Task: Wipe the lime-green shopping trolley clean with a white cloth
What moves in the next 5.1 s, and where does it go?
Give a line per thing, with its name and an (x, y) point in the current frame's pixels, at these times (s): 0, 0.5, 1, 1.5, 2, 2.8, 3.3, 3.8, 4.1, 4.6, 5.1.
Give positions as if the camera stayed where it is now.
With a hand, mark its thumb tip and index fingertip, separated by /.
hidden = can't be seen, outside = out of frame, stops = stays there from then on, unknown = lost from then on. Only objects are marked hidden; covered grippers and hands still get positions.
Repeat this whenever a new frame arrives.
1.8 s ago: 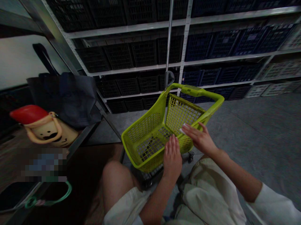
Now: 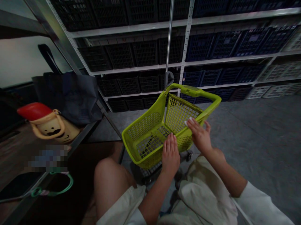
lime-green shopping trolley: (162, 129) (161, 128) (157, 131) (155, 134) (154, 133) (153, 132) (154, 132) stops
white cloth: (188, 121) (192, 116) (194, 120) (205, 113) (218, 106) (213, 106) (218, 105) (196, 118) (212, 108) (192, 120) (201, 114)
left hand: (176, 149)/(174, 136) (172, 148)/(172, 135) (167, 151)/(164, 138) (193, 142)/(190, 125) (193, 141)/(190, 124) (194, 146)/(191, 127) stops
right hand: (194, 133)/(185, 122) (197, 127)/(189, 118) (202, 129)/(191, 119) (215, 124)/(202, 114) (221, 117)/(211, 106) (218, 117)/(207, 109) (223, 117)/(213, 107) (211, 124)/(198, 116) (217, 120)/(205, 110) (207, 127)/(192, 121) (214, 124)/(199, 116)

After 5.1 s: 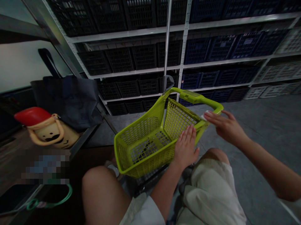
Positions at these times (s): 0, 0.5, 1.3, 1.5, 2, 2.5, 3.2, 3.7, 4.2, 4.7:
white cloth: (205, 116) (218, 108) (216, 109) (199, 120) (216, 108) (196, 124) (207, 114) (194, 123) (211, 109) (199, 119)
right hand: (218, 125)/(202, 117) (225, 120)/(214, 110) (222, 121)/(211, 110) (213, 128)/(198, 121) (221, 121)/(211, 111) (213, 129)/(198, 122) (217, 123)/(205, 113) (210, 130)/(194, 125) (218, 122)/(206, 112) (214, 126)/(200, 117)

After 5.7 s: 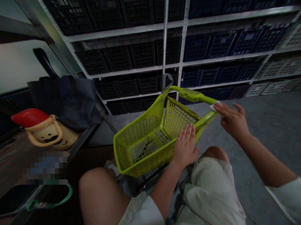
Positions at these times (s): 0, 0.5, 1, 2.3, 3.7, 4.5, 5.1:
white cloth: (213, 107) (211, 107) (201, 114) (194, 120) (218, 104) (215, 105) (201, 115)
right hand: (219, 118)/(209, 108) (217, 119)/(207, 109) (214, 122)/(202, 114) (210, 128)/(195, 121) (221, 117)/(213, 107) (219, 118)/(208, 108) (213, 123)/(199, 116)

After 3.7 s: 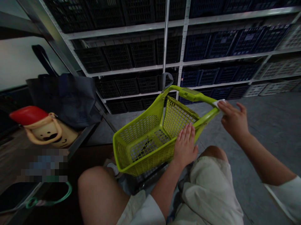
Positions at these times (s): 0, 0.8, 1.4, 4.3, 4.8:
lime-green shopping trolley: (158, 131) (159, 131) (159, 130) (167, 134) (163, 119)
white cloth: (218, 103) (215, 104) (201, 114) hidden (163, 121)
right hand: (221, 116)/(213, 106) (219, 118)/(209, 107) (213, 123)/(199, 116) (164, 142)/(148, 133) (174, 132)/(161, 122)

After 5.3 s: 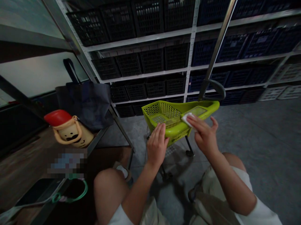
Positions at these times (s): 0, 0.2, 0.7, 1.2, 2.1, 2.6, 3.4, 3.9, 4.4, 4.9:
white cloth: (187, 118) (185, 120) (193, 118) (194, 117) (196, 116) (193, 117) (177, 125) (186, 121) (172, 128) (197, 116)
left hand: (166, 136)/(166, 123) (167, 139)/(169, 128) (165, 140)/(169, 130) (169, 142)/(170, 128) (174, 145)/(171, 129) stops
right hand: (194, 132)/(183, 121) (193, 135)/(182, 121) (197, 133)/(187, 119) (199, 131)/(191, 117) (200, 132)/(191, 116) (199, 132)/(189, 118) (189, 139)/(178, 124) (197, 135)/(185, 122) (182, 148)/(169, 132) (200, 133)/(191, 117)

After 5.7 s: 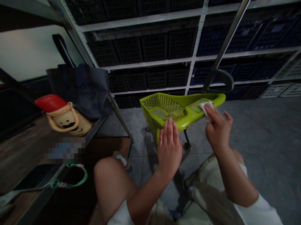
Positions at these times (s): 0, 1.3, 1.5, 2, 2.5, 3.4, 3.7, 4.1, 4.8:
white cloth: (205, 108) (184, 117) (208, 106) (177, 120) (177, 119) (177, 118) (196, 111) (177, 119) (177, 119)
right hand: (207, 124)/(200, 108) (198, 131)/(185, 117) (211, 122)/(203, 106) (192, 136)/(178, 121) (188, 138)/(176, 122) (188, 139)/(173, 124) (204, 125)/(193, 111) (187, 139)/(172, 123) (188, 138)/(174, 123)

